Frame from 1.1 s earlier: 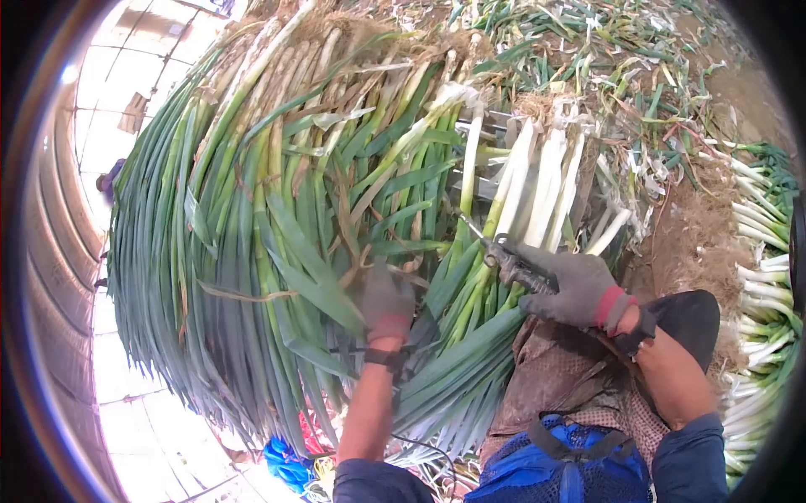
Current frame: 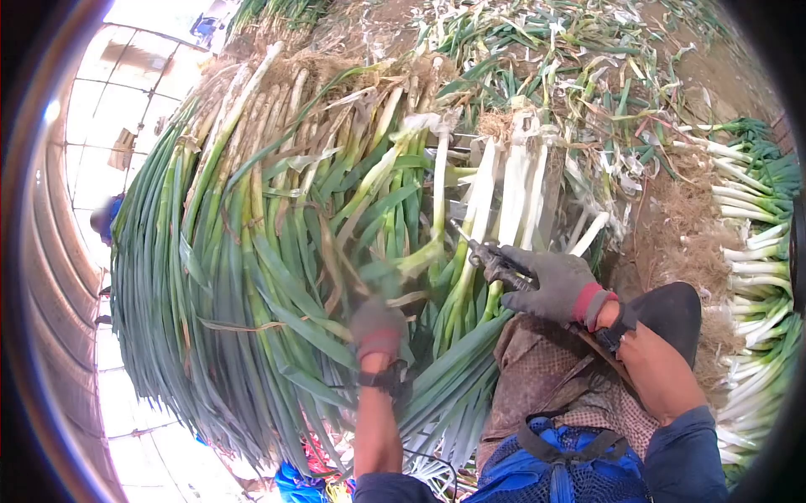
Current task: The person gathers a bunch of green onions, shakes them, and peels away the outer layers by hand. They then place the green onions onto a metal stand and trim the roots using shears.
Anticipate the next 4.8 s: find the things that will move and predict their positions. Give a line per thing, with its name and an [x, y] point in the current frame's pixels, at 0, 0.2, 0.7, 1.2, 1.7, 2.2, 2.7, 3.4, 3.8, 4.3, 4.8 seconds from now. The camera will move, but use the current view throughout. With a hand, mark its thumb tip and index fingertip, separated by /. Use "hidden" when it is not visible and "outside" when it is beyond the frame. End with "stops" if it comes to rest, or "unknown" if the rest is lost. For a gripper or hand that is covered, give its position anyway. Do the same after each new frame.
metal air gun with thin nozzle: [495, 262] [494, 249] [484, 235] [487, 235] [475, 209] [466, 175] [465, 139] [492, 225] [501, 264] [478, 226] [488, 234]
slender green onion: [437, 229] [438, 216] [436, 208] [459, 245] [459, 245] [459, 245] [459, 245] [459, 245] [459, 245] hidden hidden
green onion with white stalk: hidden hidden hidden hidden hidden [437, 180] [446, 178] [448, 231] [438, 230] [461, 251] [462, 243]
handful of onion outer leaves: [397, 269] [390, 261] [390, 268] [387, 269] [391, 242] [394, 216] [399, 214] [400, 235] [397, 248] [401, 246] [399, 229]
left hand: [396, 313]/[386, 309] [403, 322]/[396, 319] [418, 337]/[405, 335] [430, 366]/[421, 355] [422, 305]/[409, 281] [438, 214]/[423, 192] [448, 213]/[431, 200] [452, 267]/[432, 263] [434, 273]/[422, 265] [482, 321]/[473, 304] [370, 212]/[352, 205]
right hand: [511, 301]/[502, 249] [510, 293]/[504, 239] [493, 278]/[495, 228] [499, 280]/[498, 227] [480, 243]/[482, 202] [468, 199]/[470, 156] [471, 166]/[477, 131] [501, 261]/[497, 214] [519, 299]/[509, 246] [493, 260]/[484, 208] [498, 269]/[496, 216]

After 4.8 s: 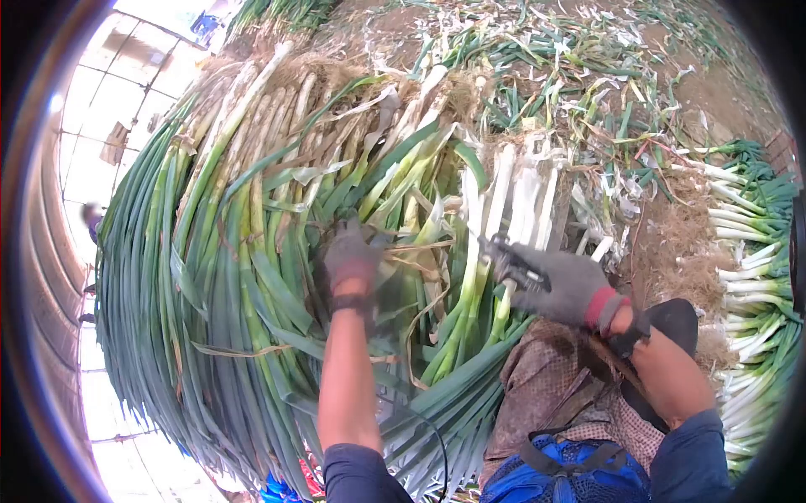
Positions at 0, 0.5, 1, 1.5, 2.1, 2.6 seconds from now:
metal air gun with thin nozzle: [508, 262] [517, 282] [539, 280] [538, 271] [551, 264] [551, 277]
green onion with loose skin: [384, 207] [418, 234] [415, 234] [441, 257] [447, 241] [451, 230]
handful of onion outer leaves: [409, 251] [420, 276] [416, 265] [434, 302] [454, 65] [528, 86]
left hand: [378, 231]/[358, 222] [409, 273]/[380, 253] [411, 286]/[386, 277] [462, 324]/[441, 322] [310, 6]/[379, 20] [461, 265]/[431, 259]
right hand: [518, 297]/[515, 243] [531, 321]/[524, 265] [553, 318]/[545, 267] [553, 308]/[546, 258] [555, 300]/[554, 247] [559, 318]/[552, 267]

